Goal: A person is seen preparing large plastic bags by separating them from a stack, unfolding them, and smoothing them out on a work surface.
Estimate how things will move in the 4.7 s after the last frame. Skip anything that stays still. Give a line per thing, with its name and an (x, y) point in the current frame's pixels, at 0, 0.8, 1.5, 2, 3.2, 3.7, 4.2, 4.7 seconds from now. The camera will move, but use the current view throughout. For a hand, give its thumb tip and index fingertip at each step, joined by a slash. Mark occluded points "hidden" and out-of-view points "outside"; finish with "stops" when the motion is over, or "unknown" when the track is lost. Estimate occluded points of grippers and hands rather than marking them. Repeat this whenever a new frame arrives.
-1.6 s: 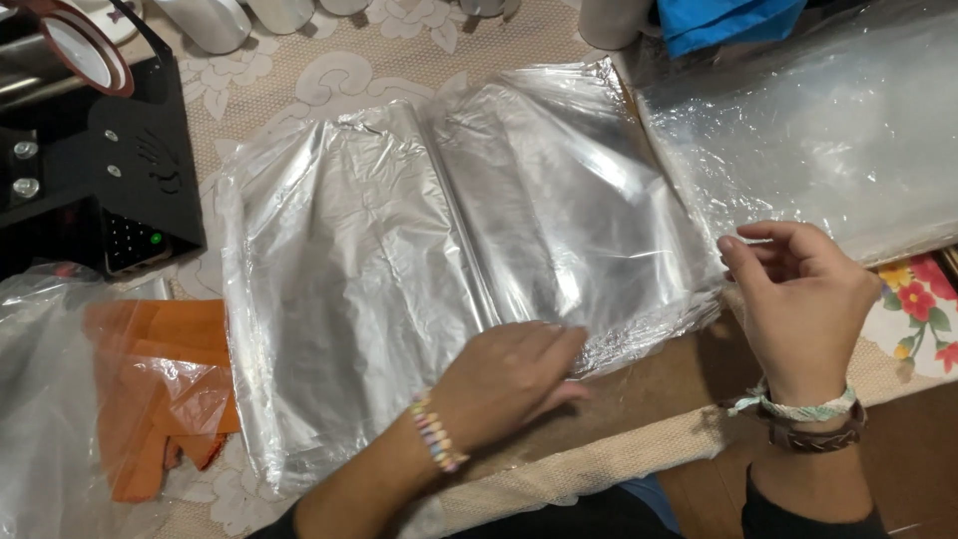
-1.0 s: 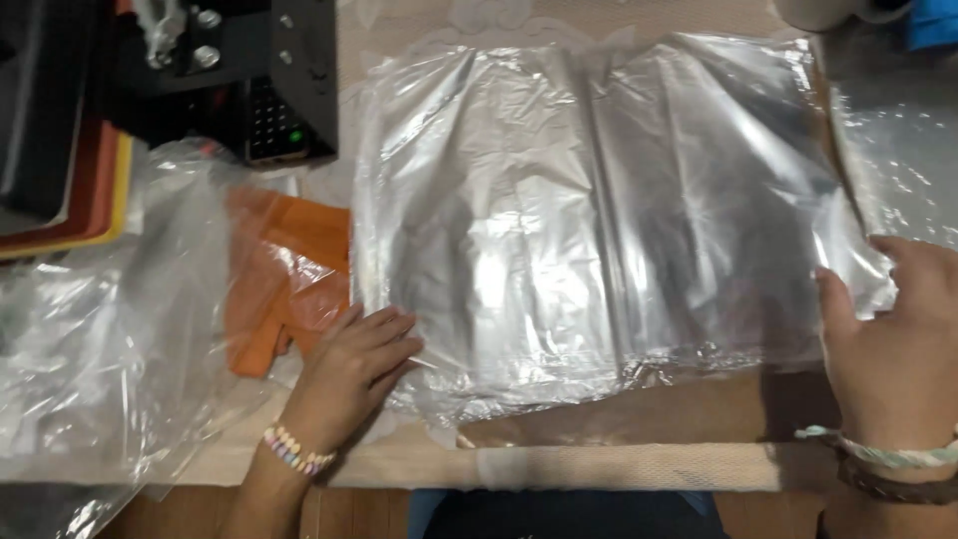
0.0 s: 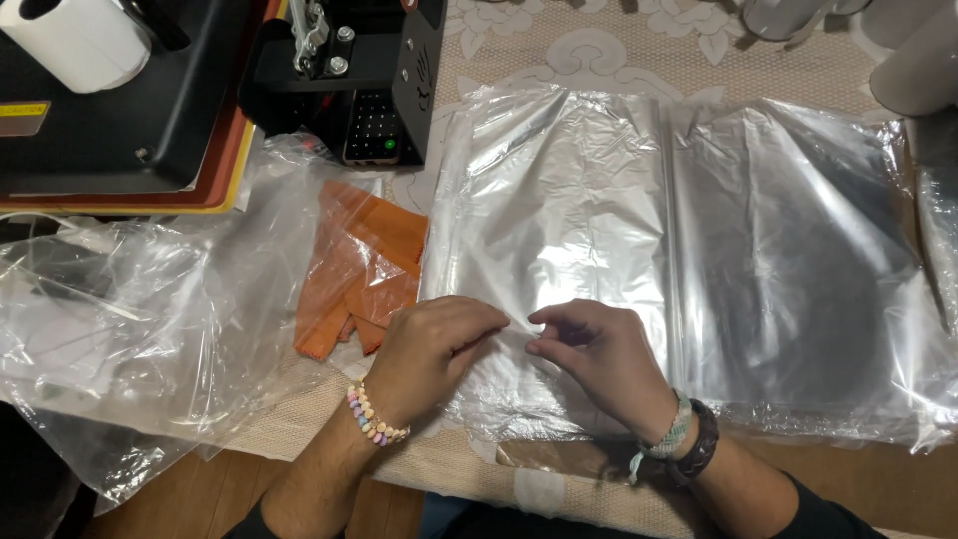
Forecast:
clear plastic bag: (551, 255) (556, 249) (565, 241) (575, 239) (795, 277) (804, 270) stops
left hand: (492, 334)/(510, 326) (472, 309)/(491, 292) (575, 299)/(567, 296) (545, 278)/(558, 282) (478, 372)/(487, 350) (464, 310)/(482, 324) (456, 319)/(498, 282) (456, 328)/(465, 310)
right hand: (529, 350)/(529, 322) (561, 305)/(568, 305) (578, 308)/(609, 311) (643, 282)/(630, 307) (956, 398)/(955, 414) (632, 390)/(652, 346) (579, 330)/(588, 335) (640, 309)/(632, 332)

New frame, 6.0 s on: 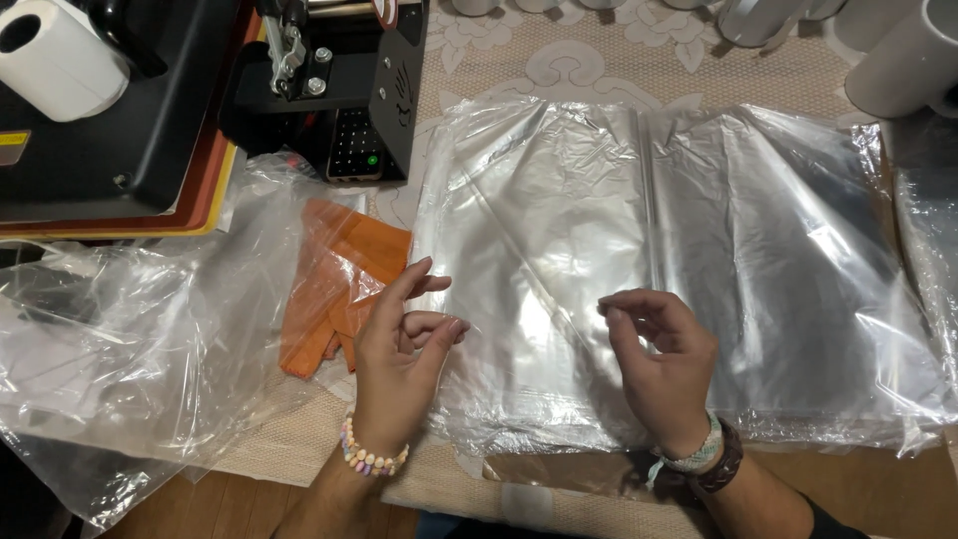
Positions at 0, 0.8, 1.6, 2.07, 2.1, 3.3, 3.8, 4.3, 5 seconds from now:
clear plastic bag: (539, 266) (531, 262) (787, 278) (785, 277) (785, 277) (785, 277) (785, 277) (785, 277) hidden
clear plastic bag: hidden hidden (537, 268) (537, 268) (537, 268) (538, 267) (544, 269) (538, 270) (768, 258)
left hand: (461, 327)/(426, 263) (541, 327)/(554, 308) (506, 402)/(501, 338) (464, 372)/(483, 358) (461, 370)/(479, 358) (475, 304)/(466, 256) (484, 301)/(484, 290) (458, 294)/(469, 285) (497, 318)/(498, 298)
right hand: (614, 311)/(611, 305) (543, 345)/(544, 307) outside (543, 406)/(547, 352) (533, 405)/(539, 353) (606, 326)/(637, 307) (576, 361)/(583, 301) (499, 360)/(569, 238) (896, 288)/(889, 290)

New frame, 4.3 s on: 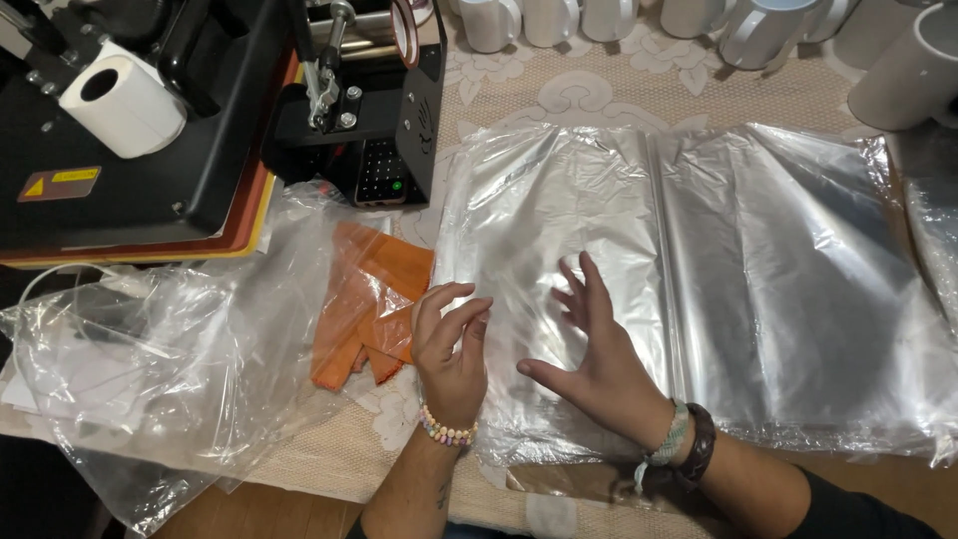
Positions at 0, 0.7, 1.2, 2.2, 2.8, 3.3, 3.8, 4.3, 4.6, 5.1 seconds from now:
clear plastic bag: (554, 284) (776, 268) (787, 283) hidden hidden hidden hidden hidden hidden hidden
clear plastic bag: hidden (545, 291) (545, 291) (779, 271) stops
clear plastic bag: hidden hidden hidden (545, 292) (545, 292) (545, 292) (545, 292) (535, 272) (540, 279) (538, 284)
left hand: (479, 309)/(489, 299) (516, 331)/(517, 312) (502, 391)/(508, 349) (515, 391)/(500, 312) (521, 386)/(504, 308) (541, 327)/(508, 247) (513, 211)/(483, 180) (488, 205)/(459, 163) (488, 198)/(482, 184) (488, 195)/(489, 190)
right hand: (519, 371)/(583, 253) (903, 293)/(898, 296) (954, 376)/outside (867, 337)/(890, 318) (713, 427)/(740, 347) (614, 312)/(609, 248) (507, 182)/(521, 141) (514, 140)/(508, 128) (520, 121)/(514, 113) (488, 158)/(515, 170)

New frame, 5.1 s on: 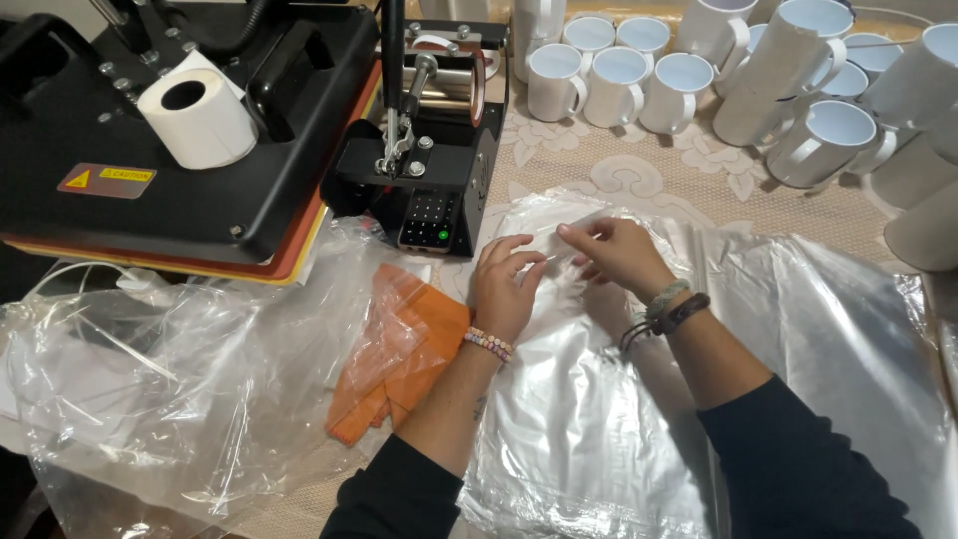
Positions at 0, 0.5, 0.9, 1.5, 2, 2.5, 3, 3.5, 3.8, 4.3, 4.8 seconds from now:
clear plastic bag: (591, 367) (597, 375) (598, 373) (594, 372) (593, 372) (598, 370) (600, 375) (613, 370) (691, 383) (823, 417) (826, 412)
left hand: (543, 262)/(544, 258) (576, 297)/(585, 289) (573, 297)/(589, 290) (563, 292)/(579, 282) (553, 280)/(570, 264) (562, 271)/(560, 258) (566, 271)/(566, 261) (640, 343)/(642, 332) outside/(762, 413) (522, 503)/(531, 408) (510, 491)/(520, 429)
right hand: (554, 230)/(571, 243) (583, 275)/(634, 237) (613, 269)/(591, 249) (606, 279)/(600, 257) (606, 241)/(609, 229) (620, 227)/(625, 212) (642, 208)/(640, 207) (661, 229)/(681, 242) (710, 328)/(704, 303) (921, 313)/(894, 307) (892, 288)/(895, 249)

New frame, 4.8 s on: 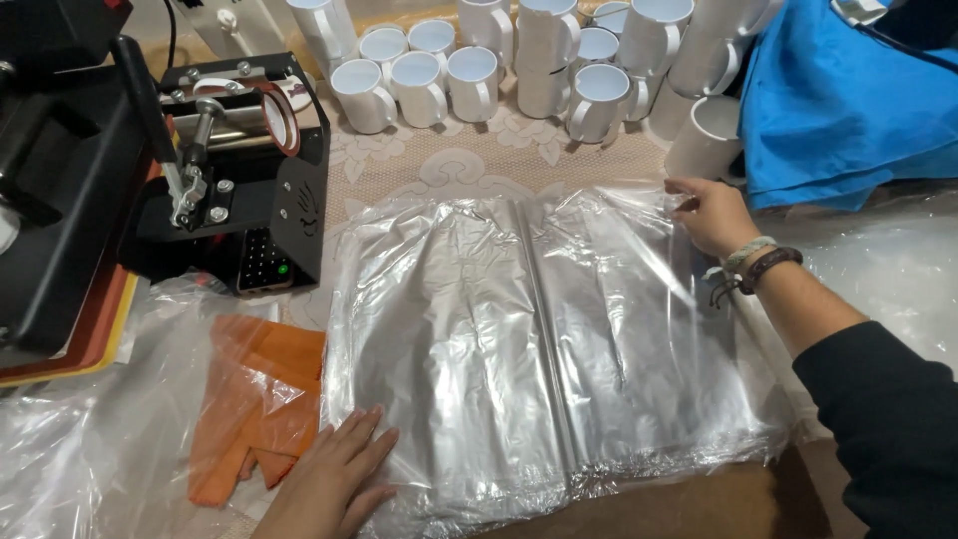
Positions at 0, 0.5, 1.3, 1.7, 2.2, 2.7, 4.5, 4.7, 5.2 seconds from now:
clear plastic bag: (442, 356) (442, 356) (603, 324) (651, 325) (627, 330) (627, 330) hidden hidden hidden
clear plastic bag: hidden hidden (440, 358) (440, 358) (442, 356) (528, 336) (602, 333) stops
left hand: (395, 491)/(395, 430) (387, 472)/(383, 466) (413, 486)/(413, 417) (389, 478)/(402, 446) (374, 447)/(386, 435) (408, 432)/(400, 393) (367, 451)/(379, 441) (379, 432)/(403, 408) (355, 429)/(369, 400)
right hand: (669, 213)/(664, 180) (619, 324)/(604, 247) (663, 364)/(669, 363) (741, 415)/(753, 440) (491, 480)/(491, 427) (603, 352)/(603, 346) (624, 474)/(653, 382) (466, 494)/(472, 407) (416, 466)/(419, 433)

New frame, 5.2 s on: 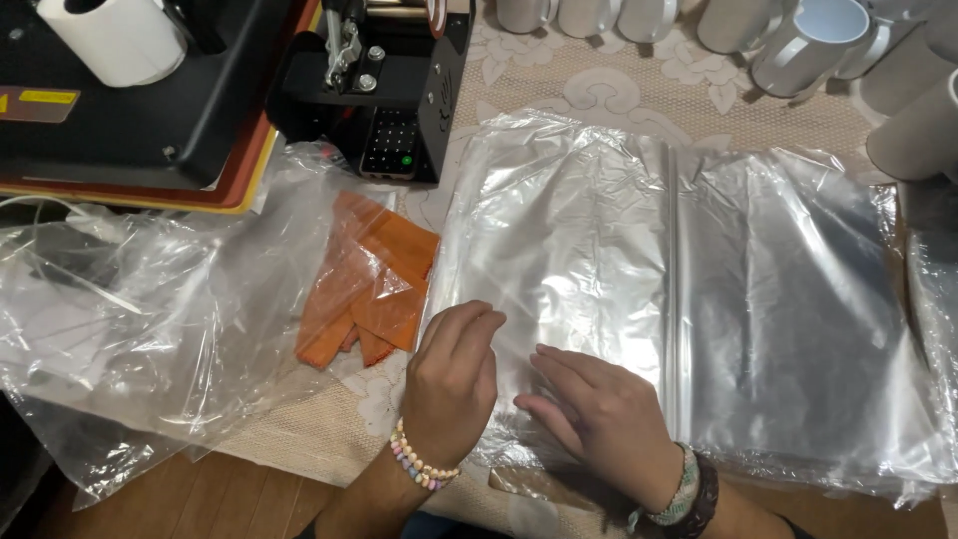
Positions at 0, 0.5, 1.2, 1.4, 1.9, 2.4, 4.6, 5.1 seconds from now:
clear plastic bag: (561, 284) (560, 298) (671, 294) (795, 315) (810, 322) (825, 327) hidden hidden
clear plastic bag: hidden hidden hidden (558, 288) (558, 288) (560, 295) (828, 317) (828, 317)
left hand: (476, 340)/(500, 315) (475, 356)/(487, 340) (447, 355)/(464, 347) (451, 353)/(452, 342) (451, 358)/(458, 350) (561, 392)/(556, 389) (482, 358)/(486, 362) (485, 352)/(491, 357)
right hand: (526, 393)/(536, 363) (509, 361)/(504, 344) (776, 321)/(750, 327) (928, 390)/(909, 381) outside (546, 362)/(540, 372) unknown

